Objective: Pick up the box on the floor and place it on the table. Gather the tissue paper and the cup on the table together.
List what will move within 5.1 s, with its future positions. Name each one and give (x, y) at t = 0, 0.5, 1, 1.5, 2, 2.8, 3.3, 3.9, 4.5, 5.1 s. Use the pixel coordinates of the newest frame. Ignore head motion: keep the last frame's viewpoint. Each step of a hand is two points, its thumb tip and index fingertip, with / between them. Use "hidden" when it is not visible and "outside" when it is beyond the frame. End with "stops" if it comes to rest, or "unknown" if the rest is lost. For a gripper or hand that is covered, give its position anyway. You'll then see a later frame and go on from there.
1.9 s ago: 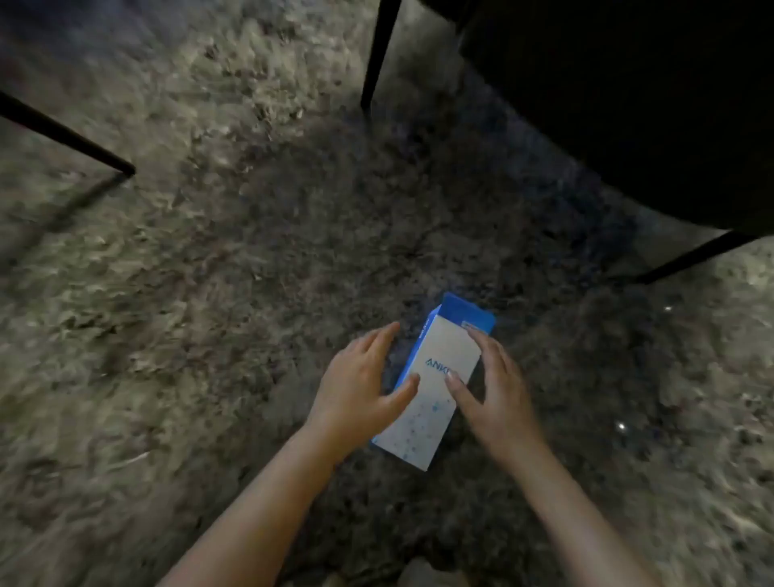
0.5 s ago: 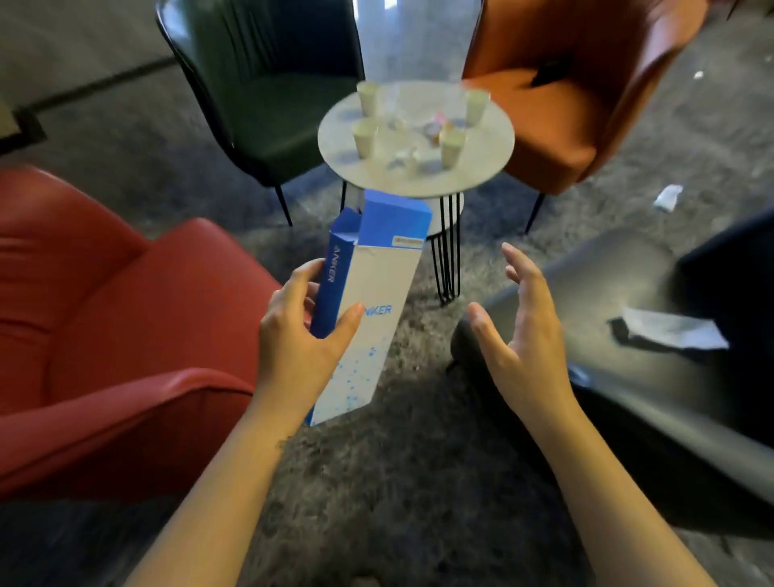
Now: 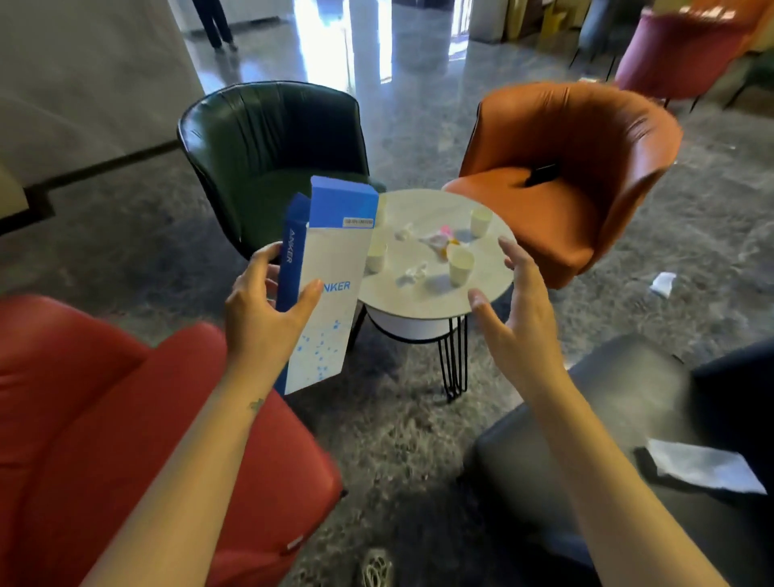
blue and white Anker box: (328, 286) (390, 146) (436, 119) (436, 188) (431, 209) stops
white paper cup: (375, 254) (375, 254) (375, 254) (375, 254) (375, 254) (375, 254) (375, 254) (381, 243) (383, 220) (379, 224)
crumpled white tissue: (416, 274) (416, 274) (416, 274) (416, 274) (416, 274) (416, 274) (416, 274) (414, 248) (384, 200) (377, 222)
crumpled white tissue: (403, 232) (403, 232) (403, 232) (403, 232) (403, 232) (403, 232) (403, 232) (403, 232) (403, 232) (395, 213)
left hand: (316, 283)/(286, 248) (383, 145)/(366, 127) (433, 118)/(427, 107) (436, 184)/(436, 183) (434, 201)/(440, 200) (409, 194)/(408, 184) (391, 248)/(383, 230) (389, 249)/(379, 230) (388, 225)/(383, 208) (382, 229)/(377, 216)
right hand: (472, 288)/(498, 235) (460, 154)/(477, 131) (468, 133)/(483, 119) (461, 175)/(476, 173) (461, 190)/(476, 188) (435, 198)/(446, 190) (404, 256)/(412, 245) (411, 250)/(413, 242) (391, 197)/(395, 199) (389, 213)/(398, 206)

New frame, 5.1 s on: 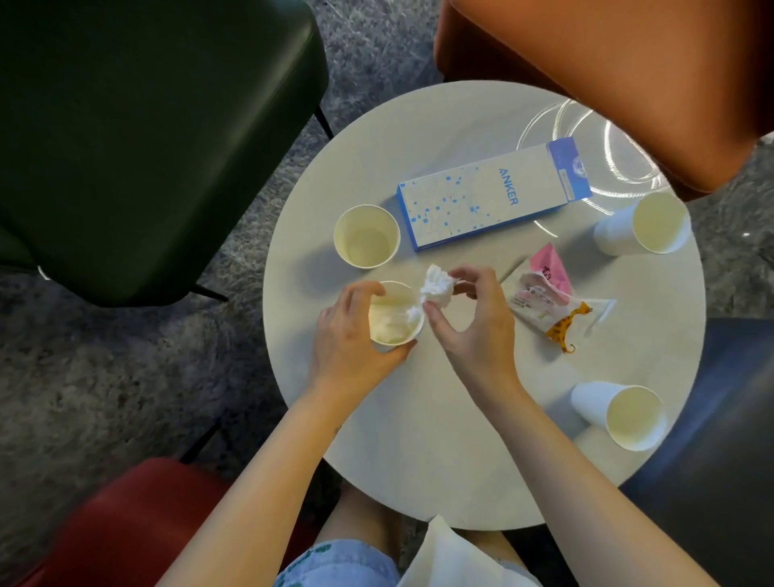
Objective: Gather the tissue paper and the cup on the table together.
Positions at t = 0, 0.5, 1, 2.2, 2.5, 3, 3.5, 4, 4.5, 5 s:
white paper cup: (393, 315) (416, 318) (445, 332) (653, 394) (577, 375) (327, 259) (291, 193) (402, 229) (573, 226) (650, 236)
white paper cup: (622, 414) (622, 414) (622, 414) (654, 403) (583, 391) hidden hidden hidden hidden hidden
white paper cup: (366, 237) (366, 237) (366, 237) (366, 237) (366, 237) (366, 237) (364, 244) (421, 261) hidden hidden
crumpled white tissue: (437, 286) (413, 322) (437, 333) hidden hidden hidden hidden hidden hidden hidden
left hand: (411, 342)/(382, 293) (422, 345)/(406, 276) (460, 358)/(439, 291) (668, 424)/(644, 338) (594, 403)/(567, 318) (370, 281)/(304, 201) (335, 221)/(282, 137) (423, 267)/(401, 177) (592, 259)/(566, 172) (670, 267)/(630, 185)
right hand: (424, 302)/(446, 273) (412, 328)/(400, 331) (556, 348)/(566, 311) (594, 413)/(648, 344) (538, 407)/(597, 311) (382, 314)/(431, 227) (332, 265)/(365, 216) (368, 259)/(415, 203) (616, 250)/(685, 210) (624, 249)/(691, 210)

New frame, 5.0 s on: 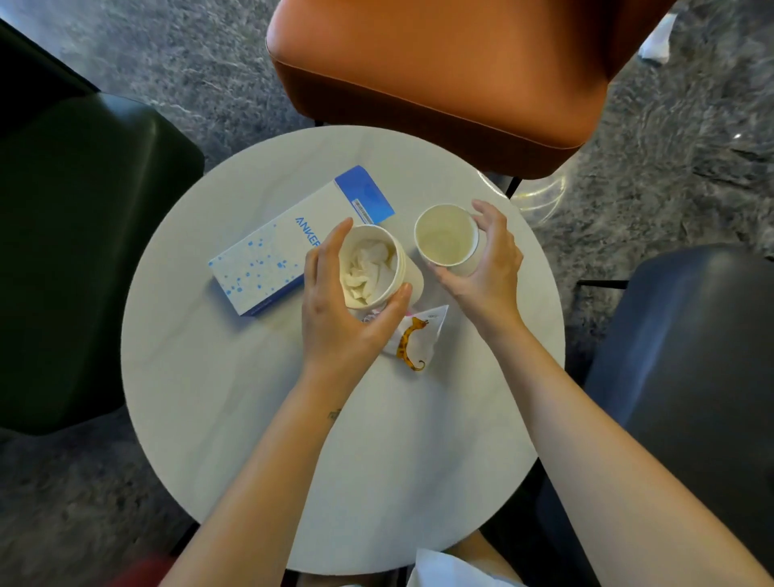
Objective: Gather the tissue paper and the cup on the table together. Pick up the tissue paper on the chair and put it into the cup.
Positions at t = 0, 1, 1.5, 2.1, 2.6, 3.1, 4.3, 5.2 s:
white paper cup: (370, 267) (310, 338) (299, 371) (302, 379) stops
left hand: (406, 288)/(348, 221) (351, 358)/(291, 282) (329, 393)/(292, 330) (342, 395)/(298, 323) outside outside outside outside
right hand: (424, 261)/(471, 205) (338, 364)/(391, 276) (383, 368)/(408, 308) (393, 373)/(431, 333) outside outside outside outside

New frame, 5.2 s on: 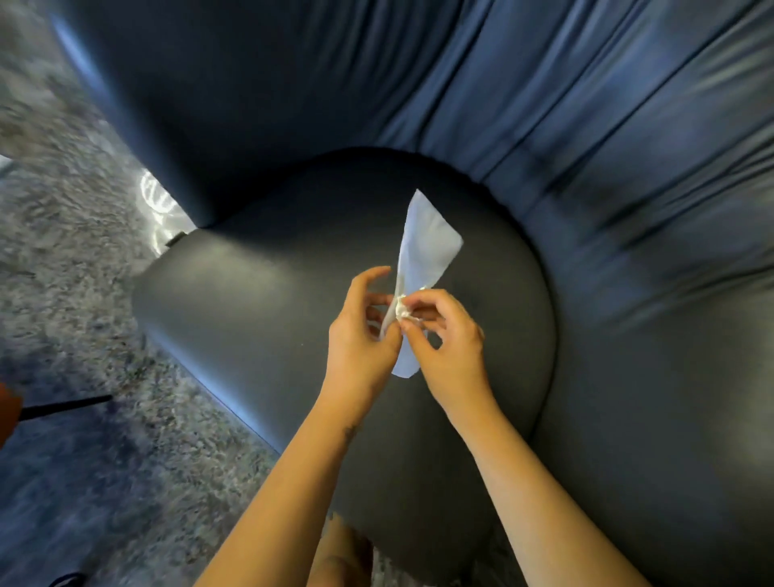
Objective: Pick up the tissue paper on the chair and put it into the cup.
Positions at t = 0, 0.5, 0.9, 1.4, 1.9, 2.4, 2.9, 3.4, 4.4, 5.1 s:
flat white tissue sheet: (420, 266) (451, 399) outside hidden hidden outside outside outside outside outside
small crumpled white tissue: (405, 310) (447, 534) hidden hidden hidden hidden hidden hidden hidden hidden
left hand: (402, 318)/(395, 273) (425, 497)/(443, 453) unknown
right hand: (403, 317)/(402, 303) (422, 484)/(460, 386) outside unknown

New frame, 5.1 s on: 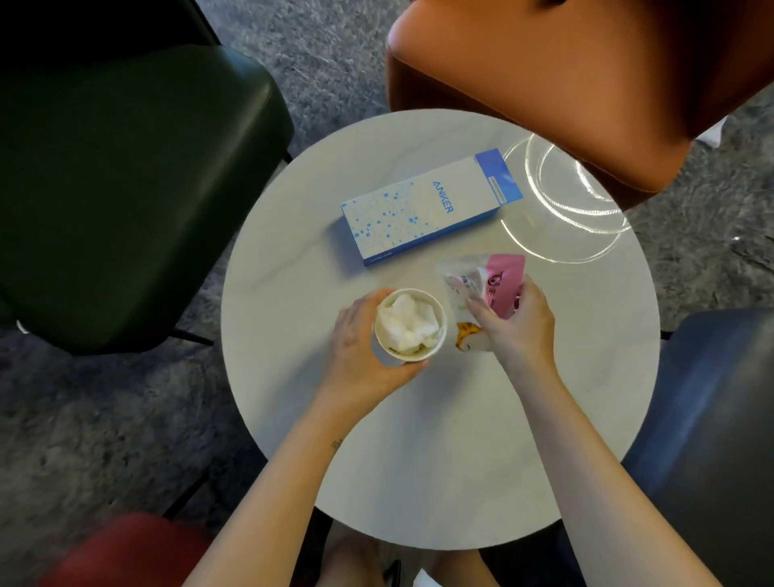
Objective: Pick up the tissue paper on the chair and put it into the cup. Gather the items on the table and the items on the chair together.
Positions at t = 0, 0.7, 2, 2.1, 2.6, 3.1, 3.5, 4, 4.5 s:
blue and white Anker box: (429, 206) (429, 206) (517, 254) (554, 235) outside outside outside outside outside
white paper cup: (409, 326) (272, 313) (353, 240) (368, 215) (687, 147) hidden outside outside outside
flat white tissue sheet: (409, 323) (274, 308) (354, 235) (370, 210) (681, 135) hidden outside outside outside
pink and white snack wrapper: (484, 298) (265, 240) (348, 153) (368, 114) outside hidden outside outside outside
left hand: (427, 358)/(406, 299) (308, 362)/(256, 262) (379, 291)/(339, 190) (397, 271)/(352, 162) (735, 226)/(630, 56) unknown
right hand: (468, 297)/(491, 290) (255, 253)/(259, 235) (474, 286)/(492, 206) (499, 270)/(530, 183) (731, 199)/outside outside outside outside outside

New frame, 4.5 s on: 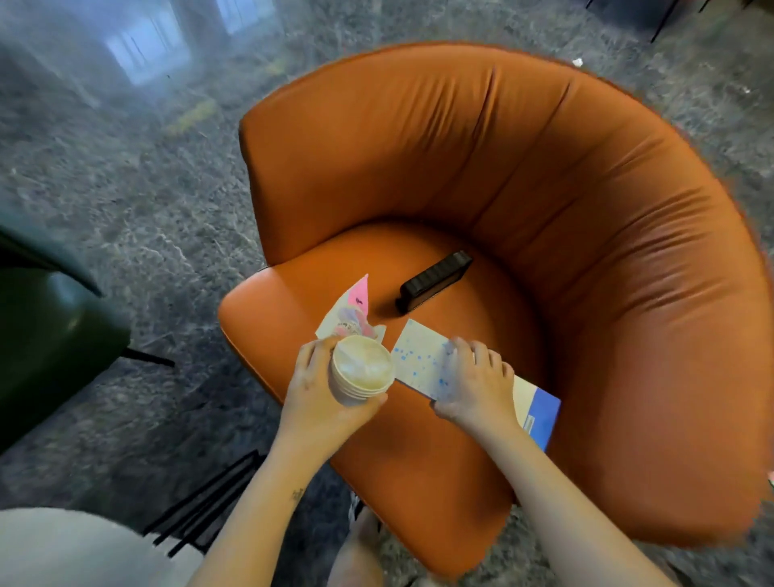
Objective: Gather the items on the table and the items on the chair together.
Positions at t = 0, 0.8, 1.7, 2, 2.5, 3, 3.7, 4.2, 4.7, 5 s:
blue and white Anker box: (474, 385) (449, 374) (451, 299) (445, 296) (447, 307) (426, 292) hidden hidden hidden hidden
white paper cup: (362, 367) (372, 343) (374, 321) (375, 322) (375, 323) (354, 313) hidden hidden hidden hidden
flat white tissue sheet: (363, 362) (372, 340) (375, 318) (375, 318) (375, 320) (354, 308) hidden hidden hidden hidden
pink and white snack wrapper: (351, 312) (360, 309) (361, 286) (362, 287) (361, 288) (326, 270) hidden hidden hidden hidden
black plastic tray: (433, 281) (433, 281) (433, 281) (433, 281) (432, 294) (421, 265) outside hidden hidden hidden
left hand: (384, 394)/(351, 335) (391, 363)/(362, 324) (394, 340)/(364, 301) (394, 341)/(366, 303) (395, 340)/(364, 305) (383, 331)/(334, 293) unknown
right hand: (427, 396)/(452, 334) (418, 379)/(443, 348) (445, 312)/(439, 291) (445, 312)/(434, 260) (445, 312)/(436, 285) (419, 309)/(423, 256) unknown

